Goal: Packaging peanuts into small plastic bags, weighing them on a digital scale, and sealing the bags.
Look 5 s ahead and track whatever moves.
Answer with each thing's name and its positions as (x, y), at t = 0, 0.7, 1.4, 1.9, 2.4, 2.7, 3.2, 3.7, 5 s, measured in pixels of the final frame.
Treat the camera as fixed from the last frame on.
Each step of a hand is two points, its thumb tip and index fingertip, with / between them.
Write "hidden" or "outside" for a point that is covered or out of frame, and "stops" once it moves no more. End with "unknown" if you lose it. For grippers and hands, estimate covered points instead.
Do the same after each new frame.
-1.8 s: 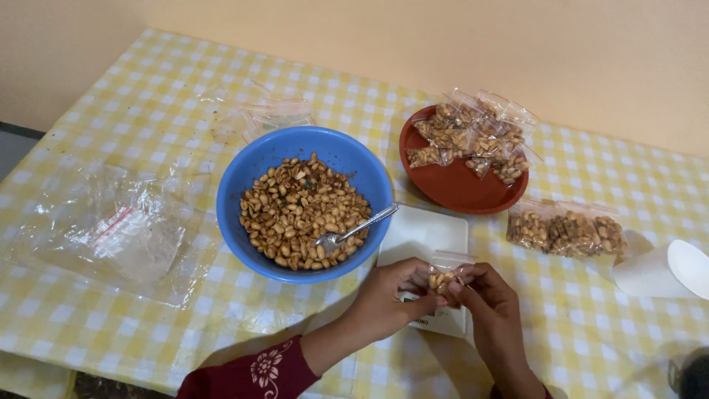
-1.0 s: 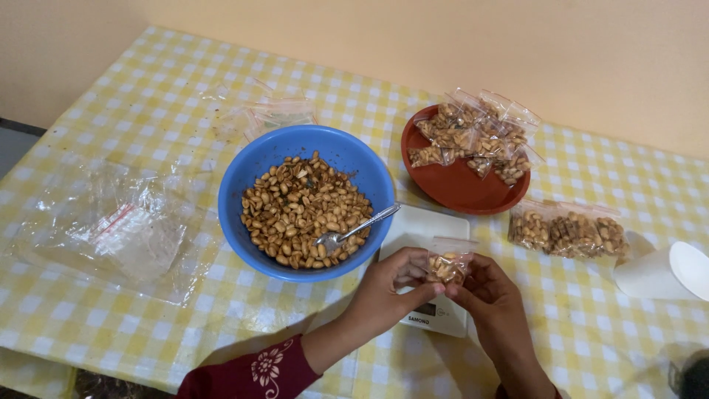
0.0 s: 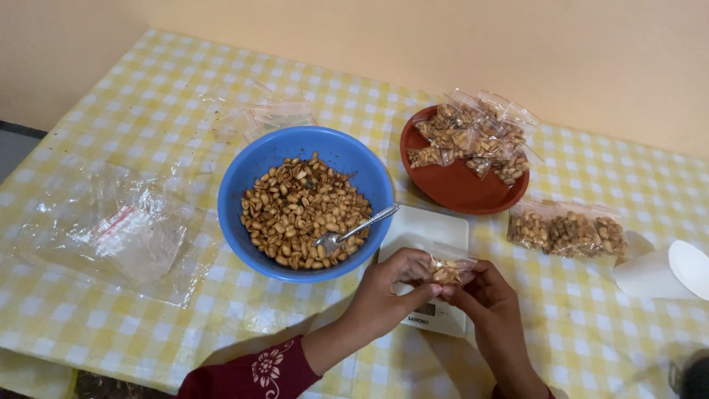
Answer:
small zip bag of peanuts: (448, 269) (445, 268) (445, 274) (446, 278) (446, 274) (433, 262) (433, 261) (431, 264) (436, 269)
left hand: (438, 286)/(433, 265) (441, 290)/(435, 260) (447, 299)/(439, 263) (448, 300)/(446, 275) (446, 294)/(433, 291) (431, 274)/(432, 266) (432, 274)/(427, 258) (431, 275)/(431, 259) (430, 274)/(430, 269)
right hand: (444, 289)/(453, 273) (456, 282)/(465, 268) (464, 279)/(471, 273) (467, 280)/(472, 268) (469, 277)/(472, 265) (440, 289)/(452, 264) (441, 291)/(453, 261) (445, 286)/(453, 261) (436, 287)/(437, 278)

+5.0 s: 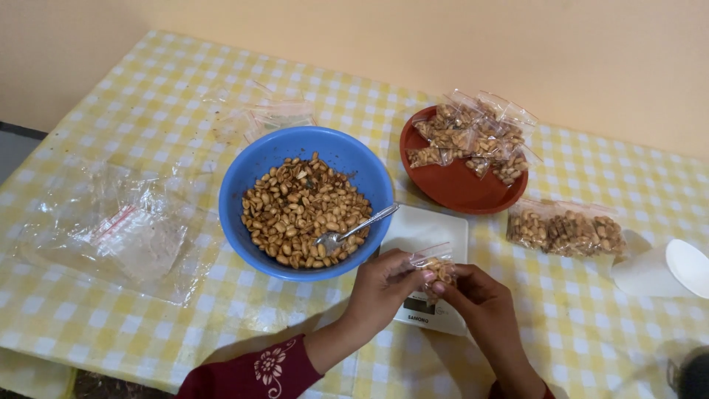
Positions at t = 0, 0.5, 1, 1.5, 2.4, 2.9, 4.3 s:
small zip bag of peanuts: (435, 268) (439, 258) (447, 265) (440, 257) (438, 260) (497, 227) (561, 224)
left hand: (429, 273)/(430, 268) (429, 280)/(425, 253) (434, 289)/(435, 261) (430, 275)/(427, 263) (434, 277)/(432, 271) (426, 269)/(432, 260) (422, 267)/(433, 264)
right hand: (436, 286)/(436, 277) (438, 286)/(443, 261) (439, 291)/(449, 266) (441, 285)/(450, 258) (445, 282)/(447, 269) (501, 249)/(502, 233) (557, 238)/(556, 222)

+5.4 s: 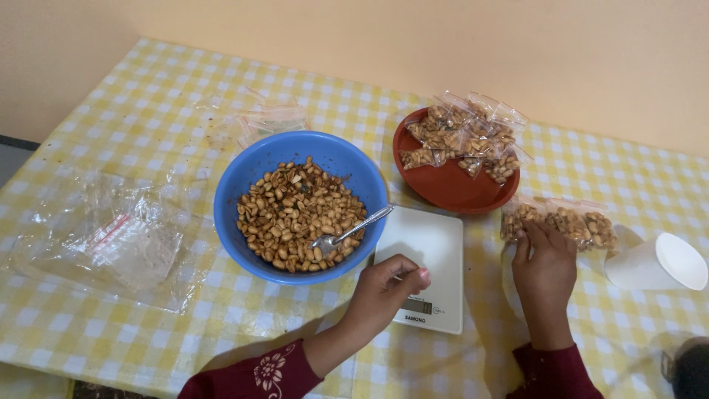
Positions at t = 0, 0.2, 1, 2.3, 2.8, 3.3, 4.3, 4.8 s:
small zip bag of peanuts: hidden hidden (463, 141) (446, 252) (449, 253) (427, 259) stops
right hand: (526, 235)/(524, 221) (525, 234)/(524, 221) (462, 161)/(449, 151) (472, 255)/(461, 243) (478, 252)/(461, 246) (494, 292)/(520, 287) (498, 246)/(502, 239) (474, 259)/(478, 245)

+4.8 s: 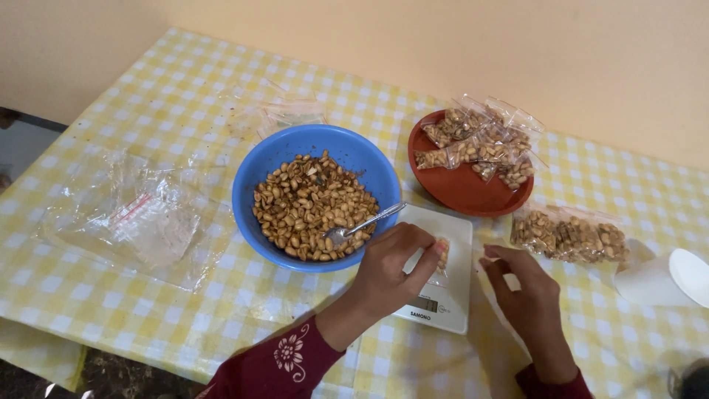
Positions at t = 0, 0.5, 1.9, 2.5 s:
small zip bag of peanuts: (440, 260) (441, 255) (450, 258) (450, 275)
left hand: (442, 245)/(436, 257) (442, 250)/(437, 258) (455, 282)/(454, 271) (452, 272)/(451, 287)
right hand: (484, 265)/(489, 251) (443, 289)/(435, 273) (457, 280)/(461, 264) (458, 282)/(455, 274)

